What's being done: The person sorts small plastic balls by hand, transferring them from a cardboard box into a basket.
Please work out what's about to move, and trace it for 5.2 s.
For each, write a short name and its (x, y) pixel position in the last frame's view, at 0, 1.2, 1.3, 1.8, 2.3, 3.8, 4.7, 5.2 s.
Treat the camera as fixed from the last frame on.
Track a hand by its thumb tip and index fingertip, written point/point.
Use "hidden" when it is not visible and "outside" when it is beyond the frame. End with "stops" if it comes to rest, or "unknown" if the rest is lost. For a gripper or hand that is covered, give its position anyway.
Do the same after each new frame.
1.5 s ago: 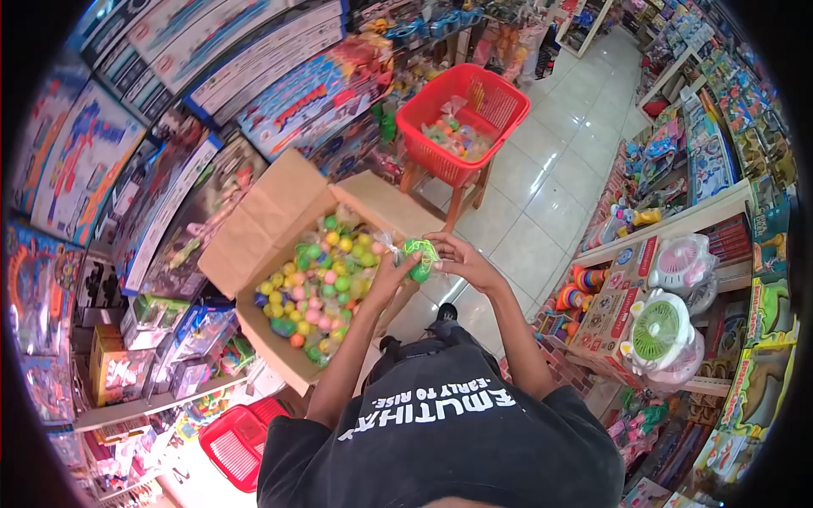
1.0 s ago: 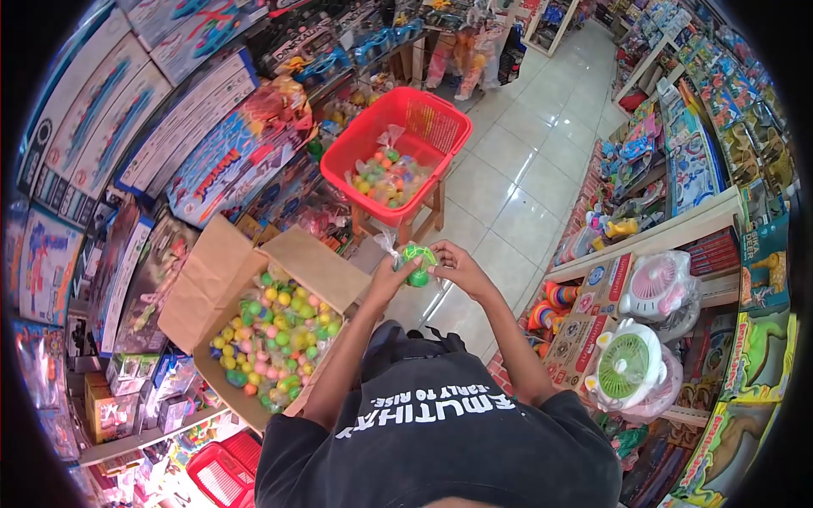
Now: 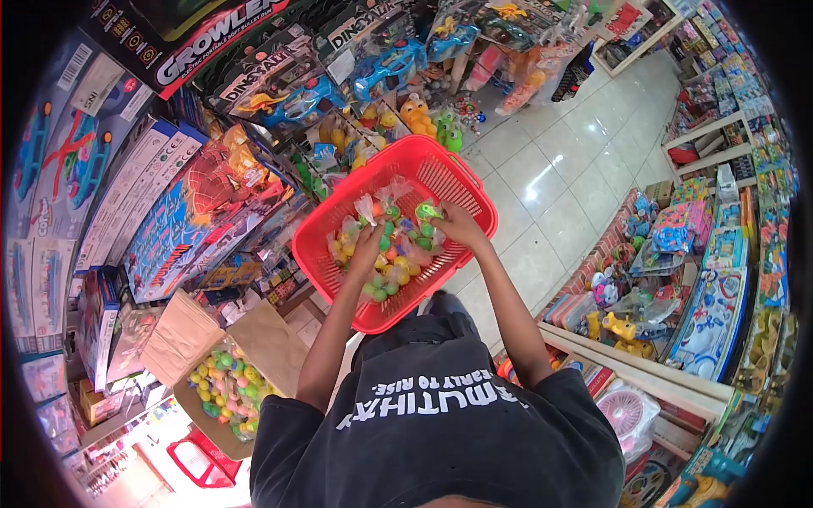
clear bag of green balls: (428, 213) (433, 236) stops
clear bag of green balls: (377, 225) (394, 209) (395, 207) (404, 201) (401, 208) stops
left hand: (381, 221)/(389, 219) (396, 206)/(402, 206) (397, 205)/(402, 203) (406, 204)/(413, 202) (398, 219)/(400, 213) (408, 236)/(407, 227) (403, 243)/(402, 227) (415, 307)/(422, 308)
right hand: (432, 222)/(438, 217) (444, 244)/(442, 237) (439, 240)/(439, 232) (412, 210)/(410, 187) (422, 228)/(415, 216) (418, 222)/(410, 203) (426, 225)/(423, 207) (462, 297)/(457, 297)

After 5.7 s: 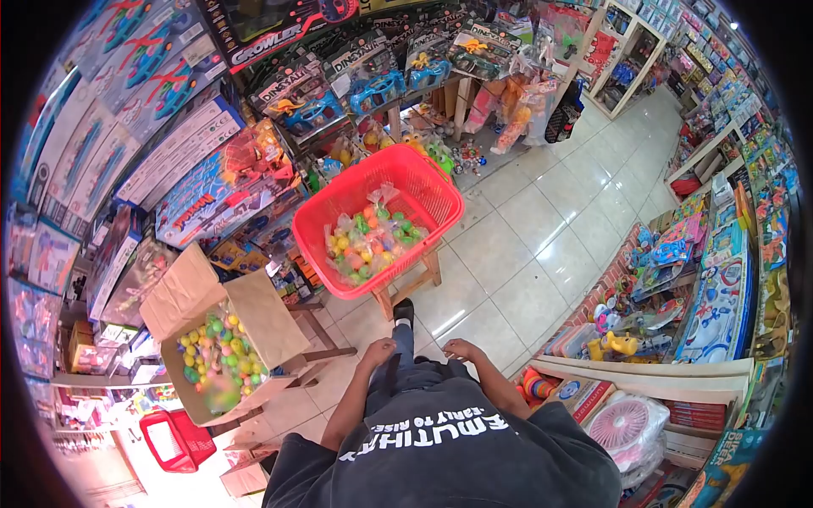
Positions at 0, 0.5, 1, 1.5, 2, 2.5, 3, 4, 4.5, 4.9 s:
clear bag of green balls: hidden hidden hidden hidden (221, 319) (225, 310) (210, 317) (194, 358) stops
left hand: (396, 347)/(396, 344) (366, 386)/(366, 385) (328, 420)/(331, 416) (259, 435)/(259, 427) (212, 368)/(209, 359) (220, 343)/(214, 332) (213, 341)/(199, 329) (196, 359)/(203, 354) (199, 355)/(205, 352) (200, 356)/(203, 347)
right hand: (442, 349)/(444, 351) (438, 370)/(440, 371) (384, 394)/(385, 392) (276, 416)/(277, 414) (235, 346)/(235, 328) (228, 326)/(233, 300) (217, 330)/(217, 323) (209, 338)/(196, 327) (215, 335)/(204, 322) (203, 339)/(201, 327)

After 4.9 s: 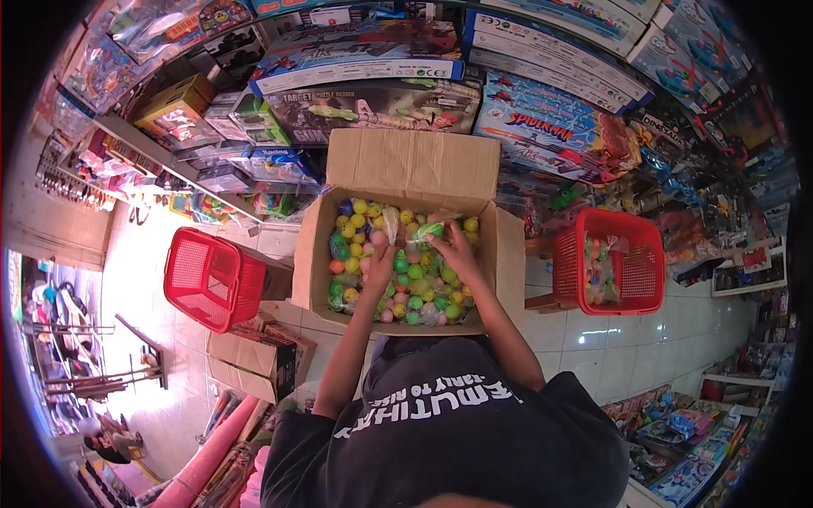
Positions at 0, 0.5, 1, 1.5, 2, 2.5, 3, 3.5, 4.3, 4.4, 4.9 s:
clear bag of green balls: (395, 245) (398, 269) (413, 307) (473, 325) (555, 347) (602, 345) (624, 272) (597, 256) (600, 248) stops
clear bag of green balls: (431, 230) (432, 254) (440, 295) (495, 313) (568, 336) (607, 337) (640, 283) (616, 261) (600, 257) stops
left hand: (393, 246)/(398, 236) (404, 271)/(409, 258) (424, 310)/(429, 298) (490, 324)/(489, 312) (575, 352)/(572, 341) (621, 347)/(617, 337) (640, 272)/(640, 272) (611, 253)/(609, 254) (611, 251)/(603, 255) (609, 251)/(602, 255) (613, 250)/(608, 248)
right hand: (431, 238)/(435, 223) (448, 267)/(442, 256) (435, 320)/(442, 304) (500, 337)/(506, 329) (582, 360)/(584, 353) (620, 355)/(618, 347) (654, 291)/(649, 290) (628, 262)/(629, 264) (611, 250)/(613, 241) stops

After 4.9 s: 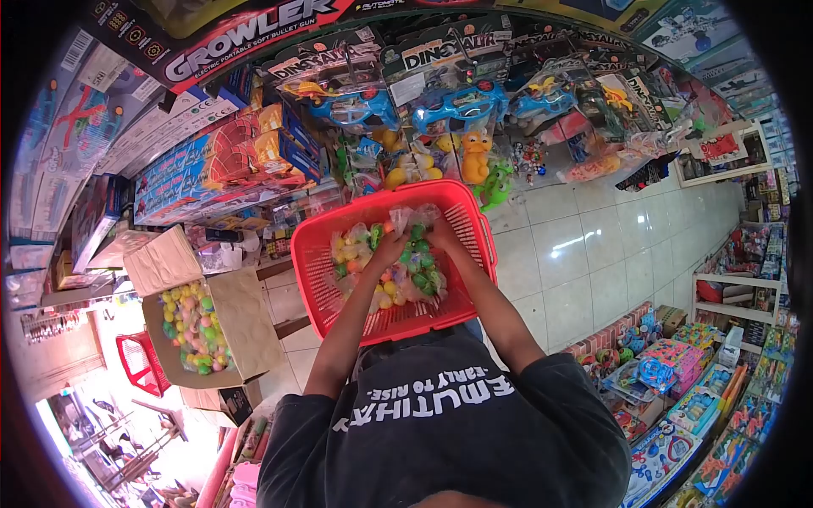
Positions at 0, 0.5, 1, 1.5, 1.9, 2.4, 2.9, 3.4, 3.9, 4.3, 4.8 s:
clear bag of green balls: (423, 231) (427, 253) (436, 268) (439, 276) (439, 277) (439, 277) (438, 279) (443, 280) (443, 280) hidden hidden
left hand: (408, 233)/(409, 229) (429, 244)/(428, 231) (435, 265)/(438, 256) (432, 269)/(439, 263) (435, 275)/(444, 266) (429, 282)/(442, 274) (423, 291)/(429, 277) (425, 362)/(435, 359) (394, 369)/(394, 363) (367, 393)/(369, 389) (314, 417)/(317, 411)
right hand: (420, 234)/(425, 214) (421, 260)/(424, 232) (445, 263)/(449, 252) (448, 267)/(448, 261) (451, 276)/(447, 263) (451, 282)/(445, 264) (447, 312)/(442, 298) (478, 346)/(471, 342) (439, 360)/(441, 356) (441, 356)/(443, 355) (359, 386)/(362, 383)

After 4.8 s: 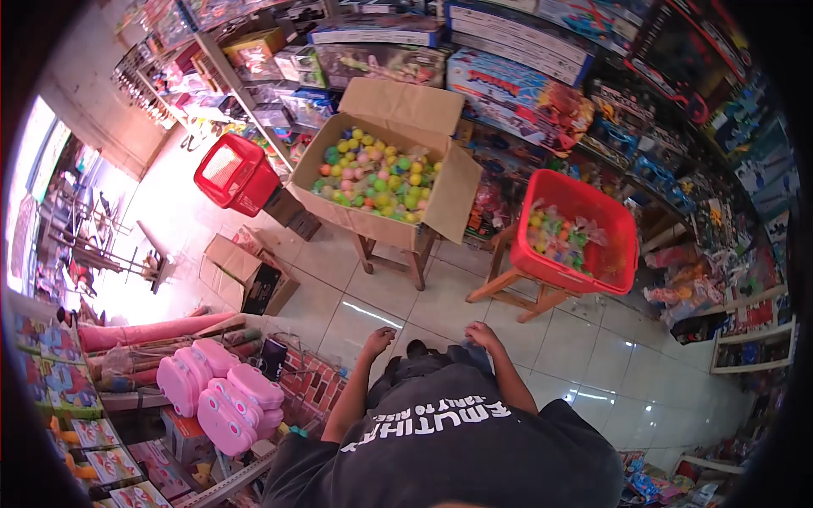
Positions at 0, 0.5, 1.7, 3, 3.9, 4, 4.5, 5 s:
clear bag of green and blue balls: hidden hidden (398, 169) (394, 160) (367, 158) (366, 156) (370, 166) (393, 174)
clear bag of yellow balls: hidden hidden hidden (420, 153) (418, 166) (417, 164) (398, 159) (424, 183)
left hand: (395, 332)/(396, 331) (369, 249)/(375, 244) (388, 172)/(389, 168) (392, 171)/(391, 155) (377, 151)/(384, 163) (378, 148)/(385, 159) (386, 157)/(393, 159) (418, 180)/(425, 177)
right hand: (464, 328)/(465, 330) (404, 241)/(400, 238) (394, 176)/(402, 169) (388, 163)/(389, 162) (413, 161)/(424, 156) (412, 163)/(422, 158) (391, 166)/(402, 160) (428, 188)/(430, 184)

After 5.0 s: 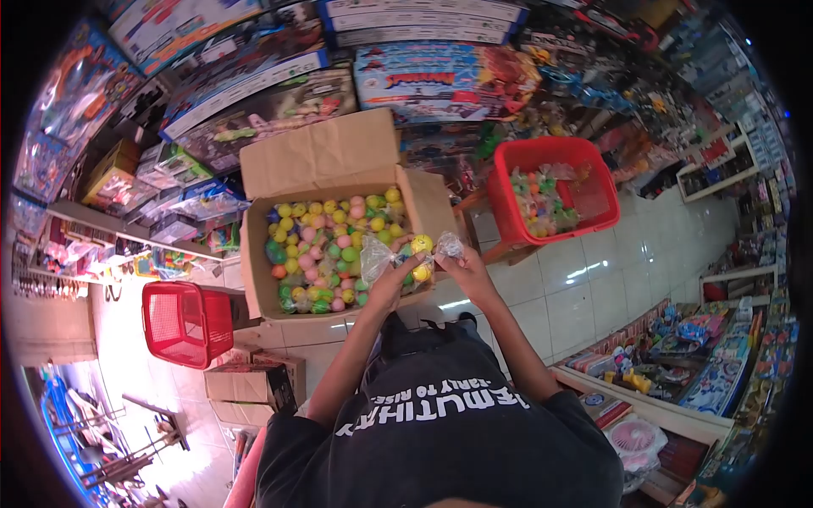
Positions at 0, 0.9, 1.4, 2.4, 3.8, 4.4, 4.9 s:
clear bag of green and blue balls: (385, 260) (572, 259) (573, 203) (553, 180) (564, 175) (561, 180) (560, 183)
clear bag of yellow balls: (428, 254) (593, 262) (612, 203) (561, 200) (569, 198) (564, 199) (563, 203)
left hand: (422, 256)/(417, 240) (587, 251)/(584, 248) (584, 199)/(585, 197) (562, 180)/(558, 174) (571, 177)/(566, 168) (561, 183)/(564, 169) (558, 186)/(562, 171)
right hand: (439, 259)/(433, 251) (598, 267)/(592, 262) (617, 208)/(616, 202) (567, 205)/(563, 202) (563, 194)/(564, 177) (562, 192)/(565, 181) (562, 202)/(563, 185)

